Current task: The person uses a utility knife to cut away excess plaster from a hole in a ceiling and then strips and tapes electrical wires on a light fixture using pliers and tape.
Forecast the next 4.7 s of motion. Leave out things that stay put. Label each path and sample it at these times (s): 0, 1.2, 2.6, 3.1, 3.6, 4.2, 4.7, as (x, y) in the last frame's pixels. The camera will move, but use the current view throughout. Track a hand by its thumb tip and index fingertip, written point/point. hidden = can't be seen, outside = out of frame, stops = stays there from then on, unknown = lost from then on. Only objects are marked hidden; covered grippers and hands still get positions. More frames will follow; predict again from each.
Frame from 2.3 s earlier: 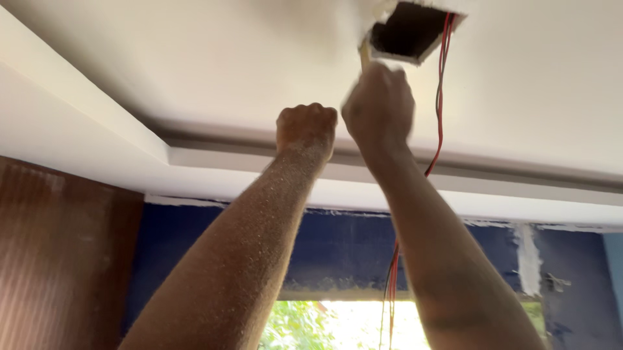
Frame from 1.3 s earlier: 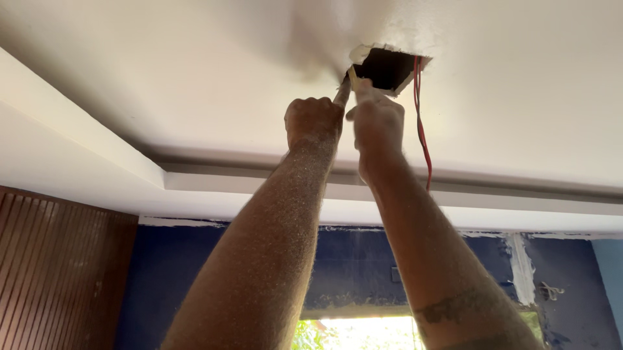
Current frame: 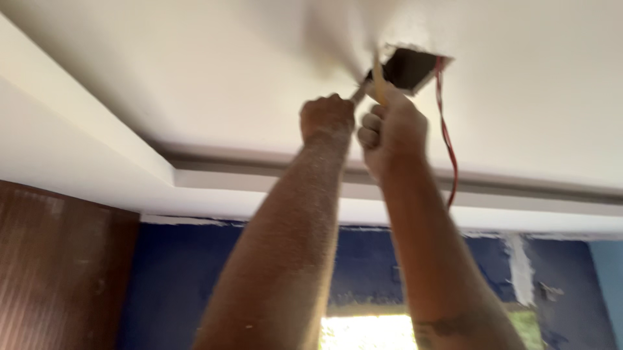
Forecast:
yellow utility knife: (379, 80) (400, 91) outside hidden hidden hidden hidden
left hand: (328, 134)/(336, 107) (330, 136)/(365, 84) outside unknown
right hand: (383, 85)/(368, 88) (407, 113)/(389, 118) outside unknown

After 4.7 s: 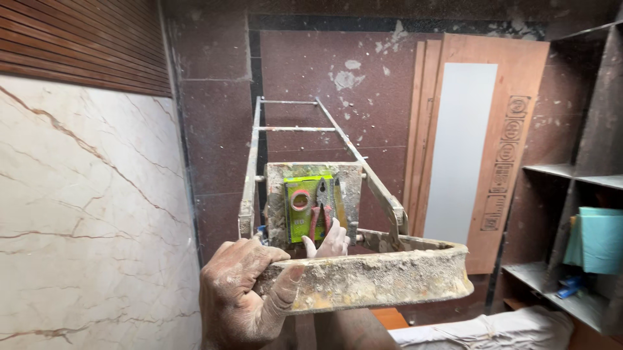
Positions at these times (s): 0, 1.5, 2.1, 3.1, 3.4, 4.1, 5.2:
red-handled pliers: (321, 206) outside outside hidden hidden hidden hidden
left hand: (304, 266)/(286, 264) (277, 243)/(262, 222) unknown
right hand: (307, 236)/(335, 219) outside outside unknown

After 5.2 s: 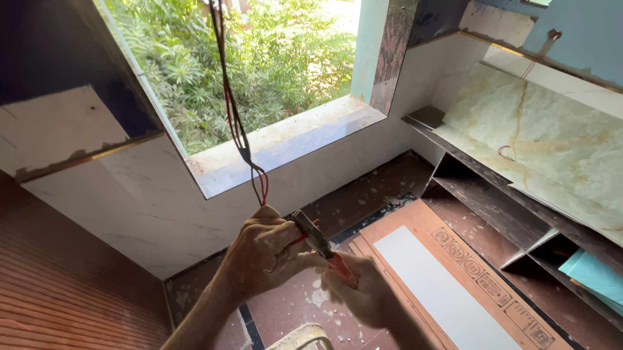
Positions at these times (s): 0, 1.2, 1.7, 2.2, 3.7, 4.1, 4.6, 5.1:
red-handled pliers: (325, 251) (356, 241) (353, 246) (347, 250) (337, 233) (331, 259) (313, 283) outside
red and black electrical wires: (243, 151) (228, 150) (265, 153) (258, 163) (235, 154) (212, 169) (202, 176) (203, 231)
left hand: (323, 269)/(306, 244) (314, 223)/(295, 205) (313, 250)/(311, 249) (316, 240)/(320, 237) (309, 229)/(294, 244) (297, 234)/(284, 248) (266, 224)/(266, 207) (271, 277)/(270, 248)
right hand: (329, 273)/(311, 261) (339, 258)/(320, 256) (340, 269)/(326, 278) (337, 282)/(333, 274) (324, 262)/(319, 272) (322, 255)/(307, 260) (303, 293)/(295, 299) outside

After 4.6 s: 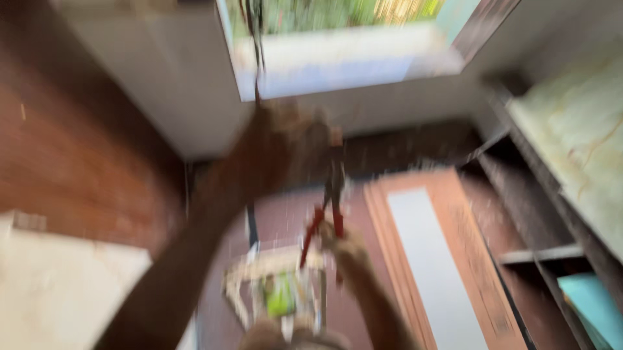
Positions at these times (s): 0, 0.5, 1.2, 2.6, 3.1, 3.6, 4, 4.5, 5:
red-handled pliers: (329, 214) (308, 310) (302, 281) (301, 288) stops
red and black electrical wires: (258, 58) (252, 129) hidden hidden hidden hidden (423, 141) stops
green light fixture box: (280, 294) (280, 294) (280, 294) (296, 303) (300, 320) (334, 345) (369, 337) (325, 265) (306, 221)
left hand: (316, 144)/(324, 124) (298, 199)/(307, 171) (281, 231)/(271, 214) (270, 248)/(263, 247) (268, 247)/(261, 255) (271, 248)/(261, 256) (283, 263)/(272, 245) (308, 233)/(312, 239) (267, 198)/(280, 204)
right hand: (325, 226)/(313, 227) (313, 322)/(313, 324) (293, 288)/(301, 285) (277, 331)/(304, 306) (287, 334)/(304, 325) outside outside/(383, 341) (331, 283)/(387, 262) (345, 211)/(333, 221)

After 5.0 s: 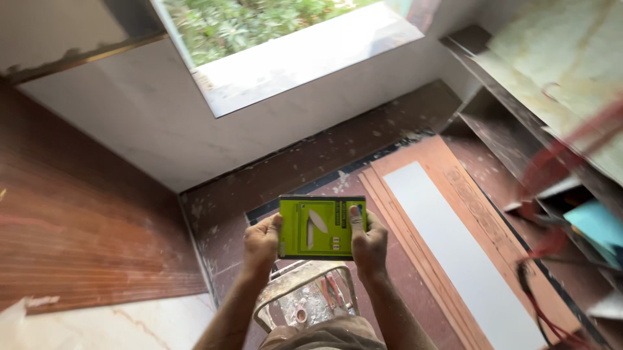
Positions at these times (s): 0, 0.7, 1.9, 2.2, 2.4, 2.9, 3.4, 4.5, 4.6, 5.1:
green light fixture box: (320, 228) (298, 228) (310, 225) (311, 227) (309, 230) (294, 255) (304, 282) (300, 301) (302, 302) (317, 300)
left hand: (277, 216)/(291, 218) (260, 233)/(270, 225) (266, 237)/(270, 220) (269, 212)/(259, 203) (325, 277)/(272, 199) (331, 298)/(281, 208) (316, 314)/(289, 205) (275, 297)/(296, 214) (273, 294)/(297, 215) (292, 288)/(319, 211)
right hand: (354, 209)/(345, 220) (344, 205)/(336, 225) (350, 208)/(334, 229) (353, 204)/(337, 223) (353, 204)/(329, 222) (322, 224)/(319, 213) (311, 292)/(310, 244) (305, 276)/(311, 271) (307, 280)/(312, 274) (317, 267)/(314, 255)

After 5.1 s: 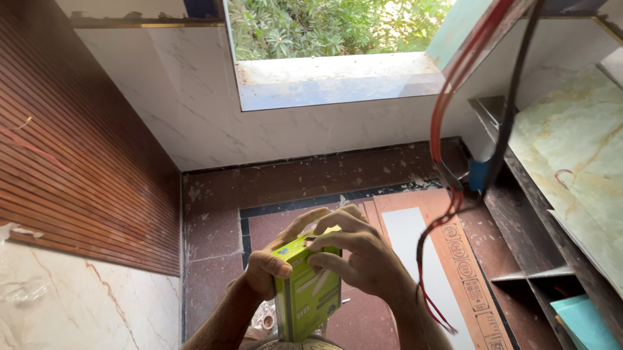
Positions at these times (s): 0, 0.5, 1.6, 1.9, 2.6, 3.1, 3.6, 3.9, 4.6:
green light fixture box: (308, 287) (306, 292) (310, 306) (318, 304) (314, 304) (302, 291) (299, 278) (299, 258) (325, 250)
left hand: (285, 272)/(325, 212) (287, 278)/(321, 220) (325, 290)/(320, 252) (332, 297)/(324, 237) (313, 259)/(317, 272) (293, 239)/(294, 252) (276, 227)/(281, 235) (266, 208)/(269, 214) (287, 248)/(289, 236)
right hand: (313, 260)/(313, 248) (316, 263)/(312, 246) (344, 270)/(338, 271) (341, 249)/(346, 261) (340, 247)/(335, 257) (330, 272)/(334, 264) (322, 273)/(331, 246) (318, 245)/(335, 211) (342, 242)/(349, 206)

